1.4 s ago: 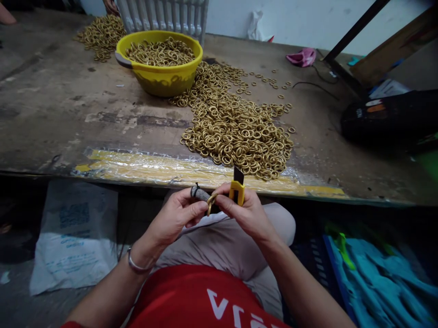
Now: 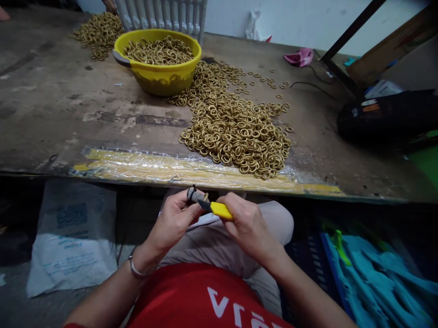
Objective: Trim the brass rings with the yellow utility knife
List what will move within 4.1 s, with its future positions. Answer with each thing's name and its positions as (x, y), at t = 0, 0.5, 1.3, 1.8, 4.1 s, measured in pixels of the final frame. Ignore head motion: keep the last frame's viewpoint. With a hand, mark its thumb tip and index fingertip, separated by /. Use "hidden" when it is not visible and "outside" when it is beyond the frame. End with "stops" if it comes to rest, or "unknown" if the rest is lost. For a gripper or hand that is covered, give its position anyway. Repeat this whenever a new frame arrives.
yellow utility knife: (219, 210) (219, 192) (242, 139) (244, 155) hidden
handful of brass rings: hidden hidden (201, 180) (215, 175) hidden
left hand: (208, 203)/(206, 205) (208, 210)/(205, 211) (212, 163)/(212, 175) (230, 159)/(229, 166) (203, 164)/(200, 168)
right hand: (227, 212)/(217, 209) (235, 195)/(229, 195) (231, 143)/(233, 150) (230, 155)/(228, 163) unknown

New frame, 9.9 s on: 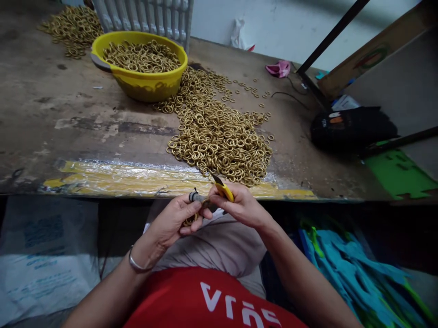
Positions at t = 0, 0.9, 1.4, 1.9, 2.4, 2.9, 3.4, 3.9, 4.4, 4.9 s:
yellow utility knife: (225, 190) (216, 180) (223, 174) (224, 197) (220, 214) (213, 179) (217, 181) (224, 196) (235, 199) (221, 216)
brass ring: (206, 203) (200, 213) hidden hidden hidden hidden hidden hidden hidden hidden
brass ring: hidden hidden (204, 186) (204, 202) (210, 208) (199, 214) hidden hidden hidden hidden
brass ring: hidden hidden hidden hidden hidden hidden (201, 189) (211, 212) (220, 216) (213, 205)
left hand: (205, 202)/(208, 205) (203, 216)/(199, 227) (195, 197)/(195, 201) (204, 208)/(207, 211) (211, 214)/(206, 217) (201, 220)/(196, 220) (194, 197)/(194, 194) (212, 210)/(209, 216) (221, 221)/(219, 222) (216, 211)/(209, 218)
right hand: (210, 196)/(215, 204) (218, 184)/(219, 185) (208, 181)/(211, 188) (209, 200)/(208, 206) (228, 217)/(219, 215) (219, 184)/(216, 183) (205, 187)/(210, 196) (211, 211)/(215, 217) (224, 206)/(224, 216) (232, 220)/(225, 220)

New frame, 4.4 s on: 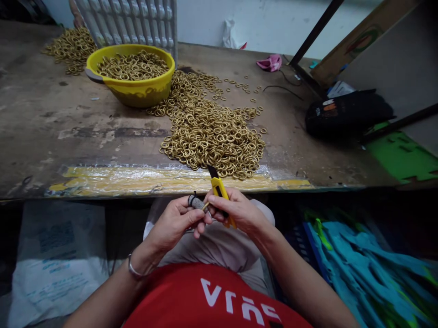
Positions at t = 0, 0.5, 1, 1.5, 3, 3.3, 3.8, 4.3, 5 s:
yellow utility knife: (219, 190) (211, 209) (221, 166) (225, 153) (215, 164) (217, 160) (225, 159) (221, 177) (221, 174)
brass ring: (206, 206) (199, 197) (199, 203) hidden hidden hidden hidden hidden hidden
handful of brass rings: hidden hidden hidden hidden (185, 193) (187, 195) (183, 202) hidden hidden
left hand: (206, 211)/(206, 213) (201, 202)/(197, 210) (202, 208)/(199, 213) (194, 182)/(195, 188) (201, 187)/(198, 194) (193, 181)/(196, 190) (194, 182)/(191, 189) (198, 189)/(201, 194) (194, 194)/(190, 204)
right hand: (208, 196)/(210, 207) (222, 212)/(215, 212) (224, 169)/(223, 171) (216, 158)/(216, 160) (225, 167)/(220, 165) (224, 165)/(220, 164) (216, 162)/(216, 167) (206, 182)/(205, 188) (230, 180)/(225, 181)

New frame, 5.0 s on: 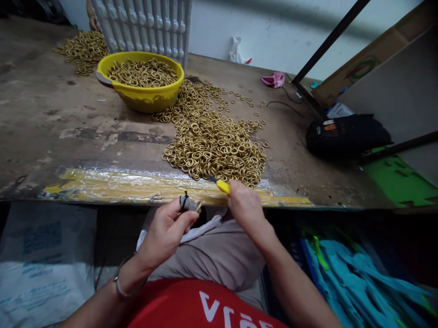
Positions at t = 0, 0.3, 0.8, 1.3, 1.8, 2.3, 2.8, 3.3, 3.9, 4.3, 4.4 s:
yellow utility knife: (223, 187) (215, 179) (221, 186) (213, 208) (223, 190) (219, 185) (219, 188) (219, 203) (212, 206) (203, 215) (203, 214)
brass ring: hidden hidden (199, 200) (198, 207) (198, 217) hidden hidden hidden hidden hidden hidden
brass ring: hidden hidden hidden hidden hidden hidden (201, 201) (197, 213) (196, 207) stops
handful of brass rings: hidden hidden (181, 219) (180, 222) (178, 225) hidden hidden hidden (176, 215) stops
left hand: (197, 209)/(191, 218) (198, 206)/(193, 211) (197, 197)/(199, 200) (199, 211)/(194, 217) (197, 221)/(189, 230) (193, 203)/(190, 213) (193, 197)/(195, 202) (198, 213)/(198, 216) (197, 213)/(192, 216) (194, 210)/(190, 216) (194, 211)/(190, 216)
right hand: (232, 194)/(227, 194) (224, 182)/(221, 181) (205, 194)/(204, 198) (208, 210)/(205, 213) (223, 196)/(224, 198) (225, 186)/(222, 186) (206, 195)/(209, 201) (202, 206)/(202, 205) (197, 211)/(197, 209) (209, 219)/(204, 218) (209, 219)/(204, 219)

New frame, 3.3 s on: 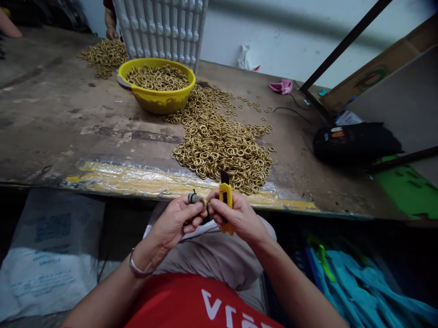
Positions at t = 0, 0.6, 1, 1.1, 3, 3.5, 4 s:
yellow utility knife: (226, 198) (219, 200) (210, 210) (209, 210) hidden (223, 193) (217, 199)
brass ring: (205, 207) (204, 201) (201, 199) (202, 200) hidden hidden hidden
right hand: (210, 199)/(209, 200) (206, 204)/(205, 203) (215, 214)/(211, 213) (216, 215)/(211, 215) unknown

